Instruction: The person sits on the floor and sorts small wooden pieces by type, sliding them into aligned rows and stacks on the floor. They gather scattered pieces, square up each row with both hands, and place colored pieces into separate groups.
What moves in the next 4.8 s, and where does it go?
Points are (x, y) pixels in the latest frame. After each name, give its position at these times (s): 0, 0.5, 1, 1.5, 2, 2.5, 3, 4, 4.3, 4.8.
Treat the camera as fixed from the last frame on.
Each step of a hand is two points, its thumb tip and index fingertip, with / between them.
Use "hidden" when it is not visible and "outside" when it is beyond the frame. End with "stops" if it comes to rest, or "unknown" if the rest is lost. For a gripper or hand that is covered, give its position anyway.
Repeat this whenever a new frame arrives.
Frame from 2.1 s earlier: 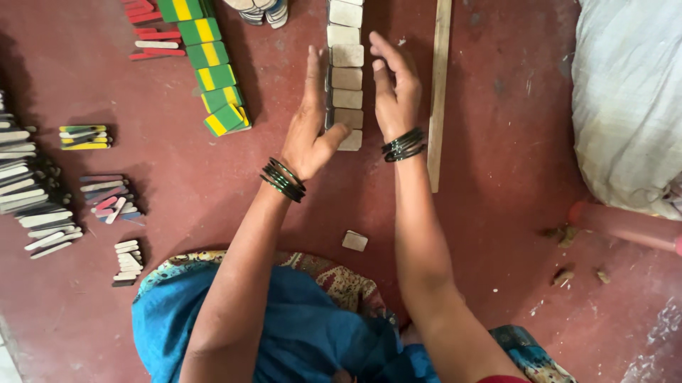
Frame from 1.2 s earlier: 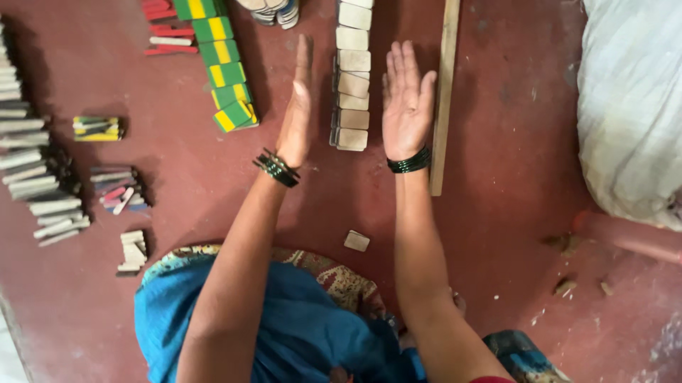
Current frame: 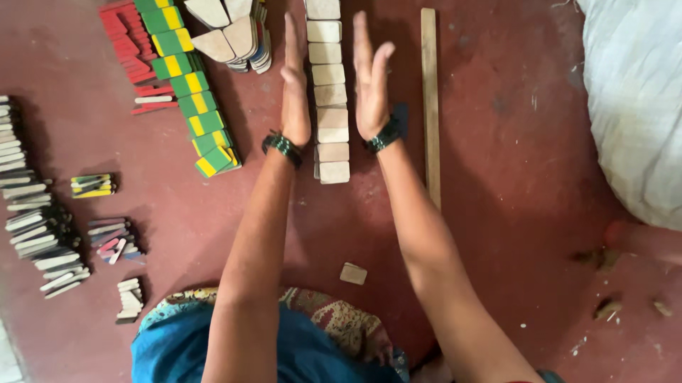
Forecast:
row of stacked plain wooden tiles: (328, 74) (330, 73) (330, 76) (330, 85) (326, 87) (328, 99) stops
small stack of plain wooden tiles: (335, 172) (335, 172) (335, 172) (335, 174) (328, 172) (334, 172) (334, 172) (332, 195) (335, 195) (345, 150)
left hand: (285, 76)/(287, 21) (286, 6)/outside unknown

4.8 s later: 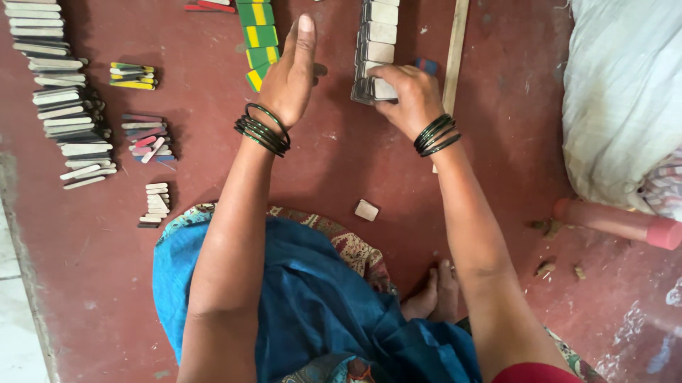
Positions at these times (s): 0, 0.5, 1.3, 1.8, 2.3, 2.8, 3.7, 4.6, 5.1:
small stack of plain wooden tiles: (385, 88) (388, 86) (391, 66) (393, 46) (429, 67) (414, 72) (397, 45) (394, 42) (411, 23)
left hand: (304, 24)/(296, 19) (307, 26)/(298, 18) (311, 31)/(301, 23) (313, 33)/(303, 26) (357, 66)/(354, 44) (358, 65)/(355, 49) (369, 119)/(357, 109) (372, 133)/(373, 106) (371, 139)/(370, 113)
right hand: (377, 101)/(373, 74) (379, 100)/(376, 71) (380, 79)/(380, 48) (384, 62)/(384, 30) (412, 68)/(422, 48) (398, 74)/(407, 56) (381, 58)/(385, 25) (381, 58)/(382, 25) (393, 42)/(404, 14)

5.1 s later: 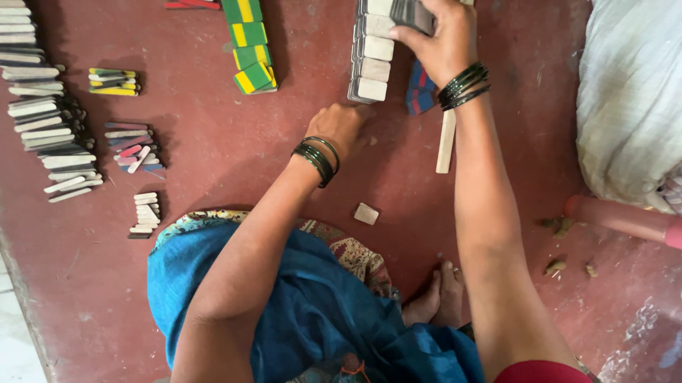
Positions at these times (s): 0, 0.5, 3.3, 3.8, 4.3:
small stack of plain wooden tiles: (411, 14) (404, 11) hidden hidden outside
left hand: (370, 139)/(369, 112) (368, 139)/(367, 109) (369, 145)/(366, 102) (368, 143)/(363, 106) (350, 122)/(343, 104)

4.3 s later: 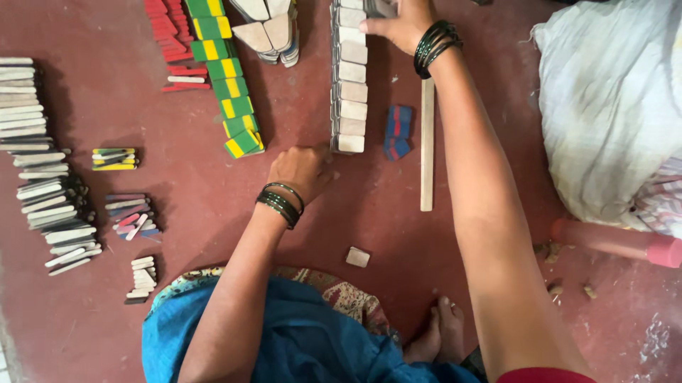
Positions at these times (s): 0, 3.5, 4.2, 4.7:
left hand: (335, 174)/(327, 158) (330, 170)/(325, 149) (325, 142)/(323, 136) (329, 160)/(326, 154)
right hand: (363, 22)/outside outside (384, 242)/(397, 203) (363, 294)/(381, 249)

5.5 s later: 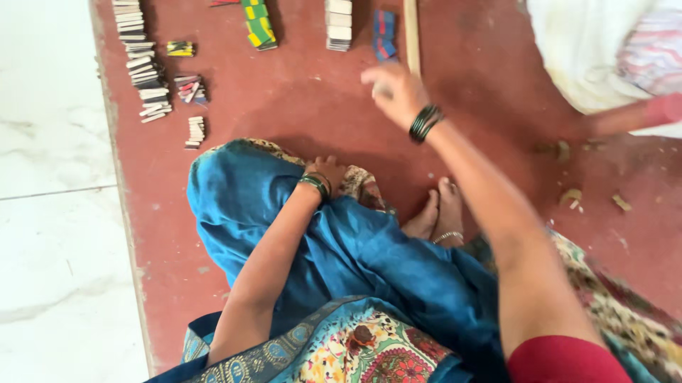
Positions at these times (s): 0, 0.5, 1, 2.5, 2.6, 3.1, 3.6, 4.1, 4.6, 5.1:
row of stacked plain wooden tiles: (339, 19) (339, 19) (339, 19) outside outside outside outside stops
left hand: (341, 188)/(341, 170) (407, 213)/(406, 197) (420, 251)/(418, 245) outside outside outside outside outside outside outside
right hand: (378, 93)/(368, 82) (519, 158)/(490, 144) unknown

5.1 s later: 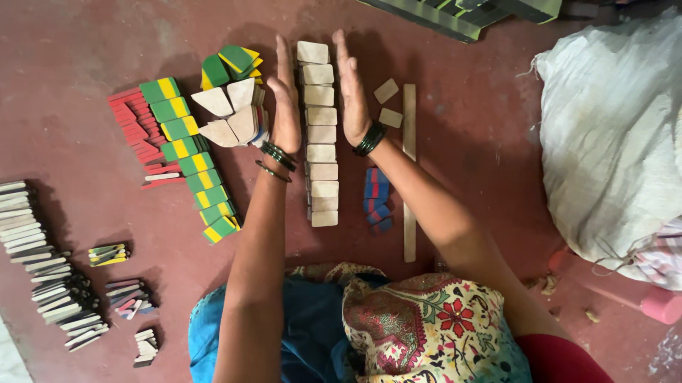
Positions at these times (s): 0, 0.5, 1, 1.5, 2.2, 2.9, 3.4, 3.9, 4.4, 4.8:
left hand: (273, 81)/(280, 36) (273, 82)/(281, 36) (273, 91)/(280, 45) (300, 163)/(298, 110) (306, 174)/(299, 127) (297, 171)/(295, 116) (284, 167)/(288, 110) (295, 165)/(291, 109) (267, 182)/(272, 128) (297, 221)/(290, 170)
right hand: (352, 52)/(336, 19) (359, 56)/(342, 21) (368, 74)/(353, 37) (354, 131)/(343, 94) (357, 154)/(341, 120) (360, 152)/(342, 115) (365, 154)/(347, 112) (359, 171)/(348, 124) (372, 182)/(360, 133) (353, 254)/(351, 193)

